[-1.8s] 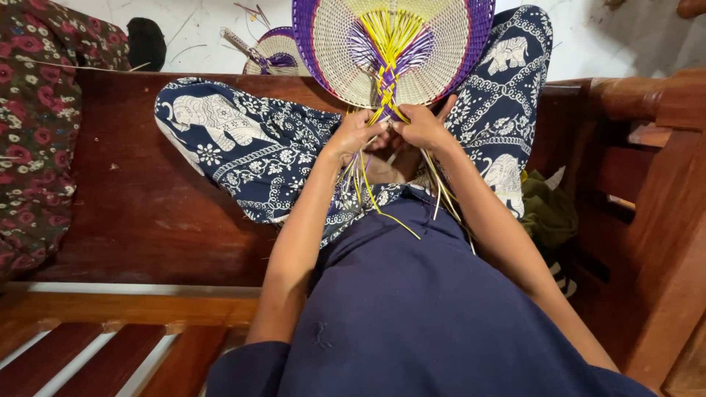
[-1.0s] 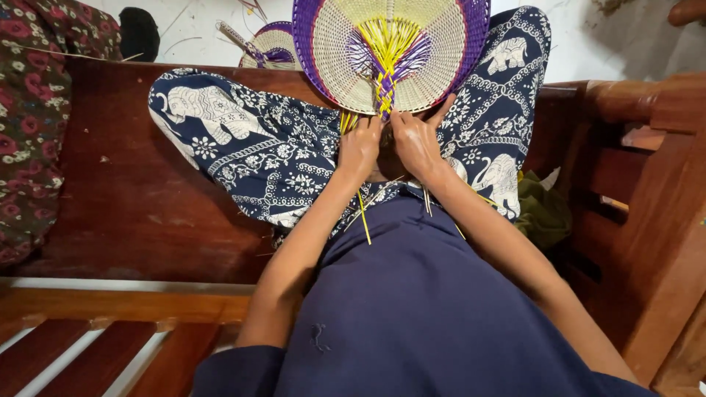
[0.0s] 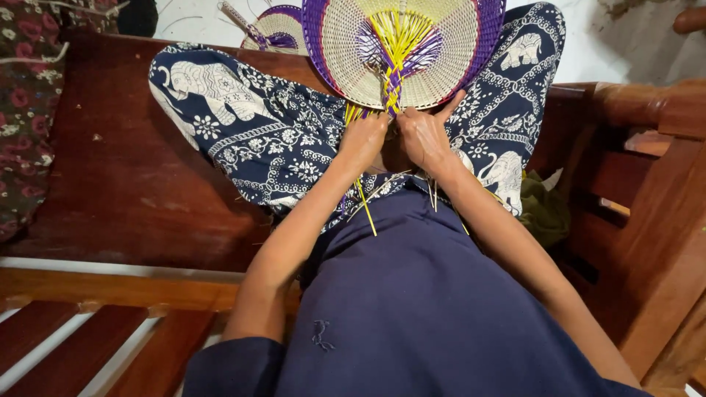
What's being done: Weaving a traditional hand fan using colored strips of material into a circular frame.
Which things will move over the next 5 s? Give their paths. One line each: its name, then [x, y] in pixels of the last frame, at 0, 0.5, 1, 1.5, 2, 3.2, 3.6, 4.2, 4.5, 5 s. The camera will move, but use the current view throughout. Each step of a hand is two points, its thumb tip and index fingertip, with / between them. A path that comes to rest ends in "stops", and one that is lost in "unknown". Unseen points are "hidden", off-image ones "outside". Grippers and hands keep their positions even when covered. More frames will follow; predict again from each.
large woven purple, yellow and cream hand fan with loose strips: [403, 24] [403, 22] [404, 27] [405, 24] [405, 24] [404, 13] outside outside outside outside
left hand: [381, 124]/[383, 125] [380, 127]/[385, 118] [385, 127]/[386, 117] [384, 124]/[385, 123] [385, 125]/[386, 121] [397, 102]/[397, 109] [399, 93]/[401, 102] [344, 13]/[344, 16] outside outside
right hand: [404, 120]/[403, 125] [404, 127]/[403, 125] [399, 125]/[410, 133] [395, 127]/[410, 129] [404, 126]/[406, 131] [400, 155]/[402, 155] [512, 8]/outside outside outside outside

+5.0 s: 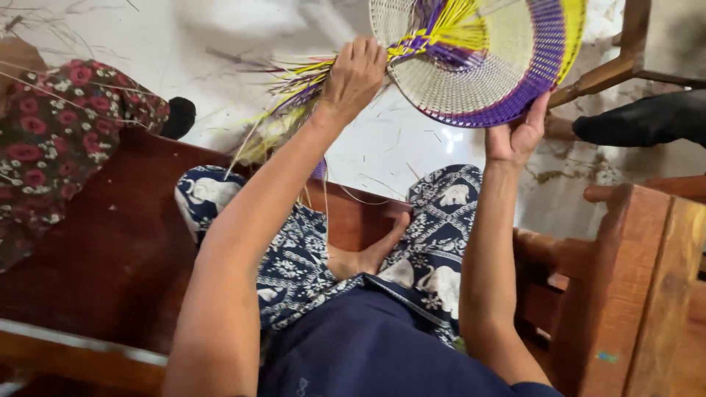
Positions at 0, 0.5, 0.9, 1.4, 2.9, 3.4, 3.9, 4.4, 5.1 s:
large woven purple, yellow and cream hand fan with loose strips: [474, 35] [419, 5] [408, 20] [397, 15] [447, 38] [453, 40] [424, 83] [408, 40] [406, 65]
left hand: [371, 53]/[373, 61] [387, 88]/[373, 101] [377, 120]/[381, 140] [376, 128]/[376, 141] [387, 134]/[377, 158] [388, 142]/[378, 166] [367, 173]/[359, 195] [381, 148]/[379, 166] [368, 156]/[362, 177]
right hand: [548, 92]/[538, 72] [506, 143]/[486, 104] [512, 139]/[502, 101] [533, 125]/[532, 100] [477, 55]/[485, 40] [440, 63]/[447, 42] outside [400, 114]/[441, 57] [507, 32]/[511, 22]

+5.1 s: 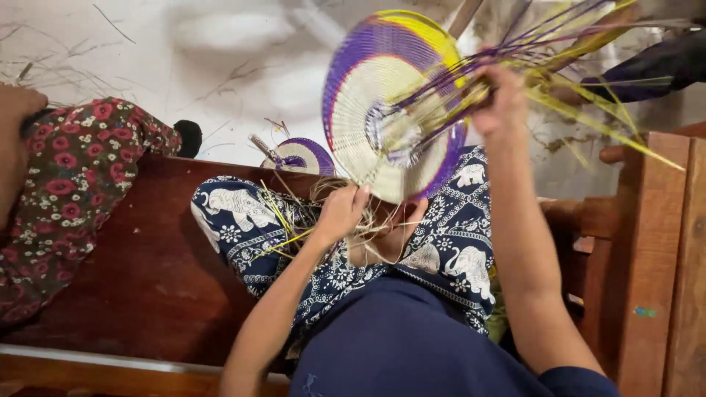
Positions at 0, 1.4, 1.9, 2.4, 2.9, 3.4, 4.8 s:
large woven purple, yellow and cream hand fan with loose strips: [394, 106] [370, 94] [360, 79] [358, 82] [343, 78] [386, 71] [432, 109]
left hand: [367, 188]/[364, 208] [353, 176]/[360, 200] [373, 176]/[377, 197] [359, 173]/[370, 191] [352, 167]/[350, 187] [383, 166]/[378, 184] [400, 194]/[399, 216]
right hand: [481, 68]/[483, 60] [461, 143]/[472, 110] [383, 106]/[420, 83] [465, 103]/[471, 68] [549, 108]/[586, 100] [406, 111]/[411, 94] [419, 109]/[434, 90]

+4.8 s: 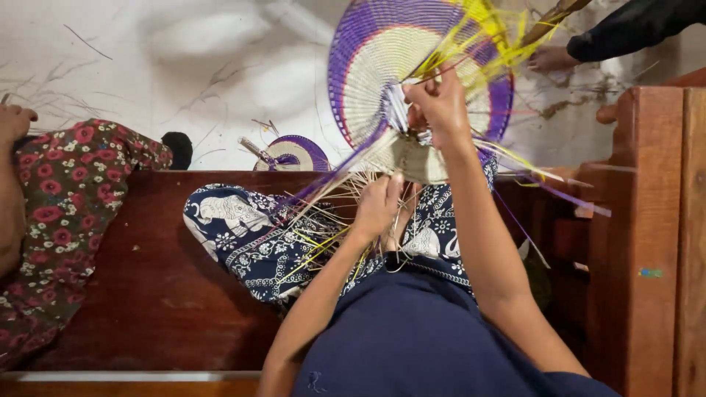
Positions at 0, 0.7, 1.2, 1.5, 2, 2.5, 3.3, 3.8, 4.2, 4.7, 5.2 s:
large woven purple, yellow and cream hand fan with loose strips: [420, 86] [409, 92] [398, 83] [380, 75] [350, 57] [341, 57] [317, 67] [346, 70] [364, 75] [368, 97] [392, 96]
left hand: [397, 178]/[399, 200] [390, 187]/[395, 205] [386, 179]/[390, 198] [377, 169]/[383, 189] [367, 154]/[369, 170] [355, 149]/[361, 159] [333, 144]/[335, 148] [361, 161]/[363, 163] [365, 167]/[368, 163] [360, 177]/[364, 178] [378, 177]/[381, 197]
right hand: [406, 88]/[420, 67] [414, 30]/[433, 49] [419, 81]/[424, 85] [413, 103]/[414, 90] [419, 184]/[417, 175] [423, 116]/[414, 104] [502, 139]/[505, 108] [364, 137]/[362, 96] [392, 83]/[389, 49] [434, 101]/[436, 69] [402, 150]/[400, 131]

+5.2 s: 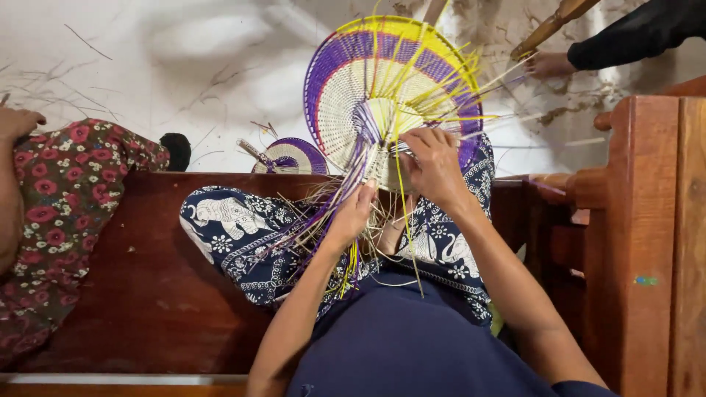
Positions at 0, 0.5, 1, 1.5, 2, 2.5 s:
large woven purple, yellow and cream hand fan with loose strips: [393, 104] [431, 133] [417, 128] [429, 128] [409, 120] [447, 128]
left hand: [377, 185]/[381, 204] [399, 222]/[398, 238] [391, 204]/[391, 223] [396, 213]/[397, 220] [386, 199]/[388, 216] [408, 212]/[398, 232]
right hand: [401, 157]/[400, 139] [442, 91]/[444, 72] [387, 190]/[389, 156] [345, 187]/[347, 185] [404, 162]/[413, 144] [441, 66]/[439, 74]

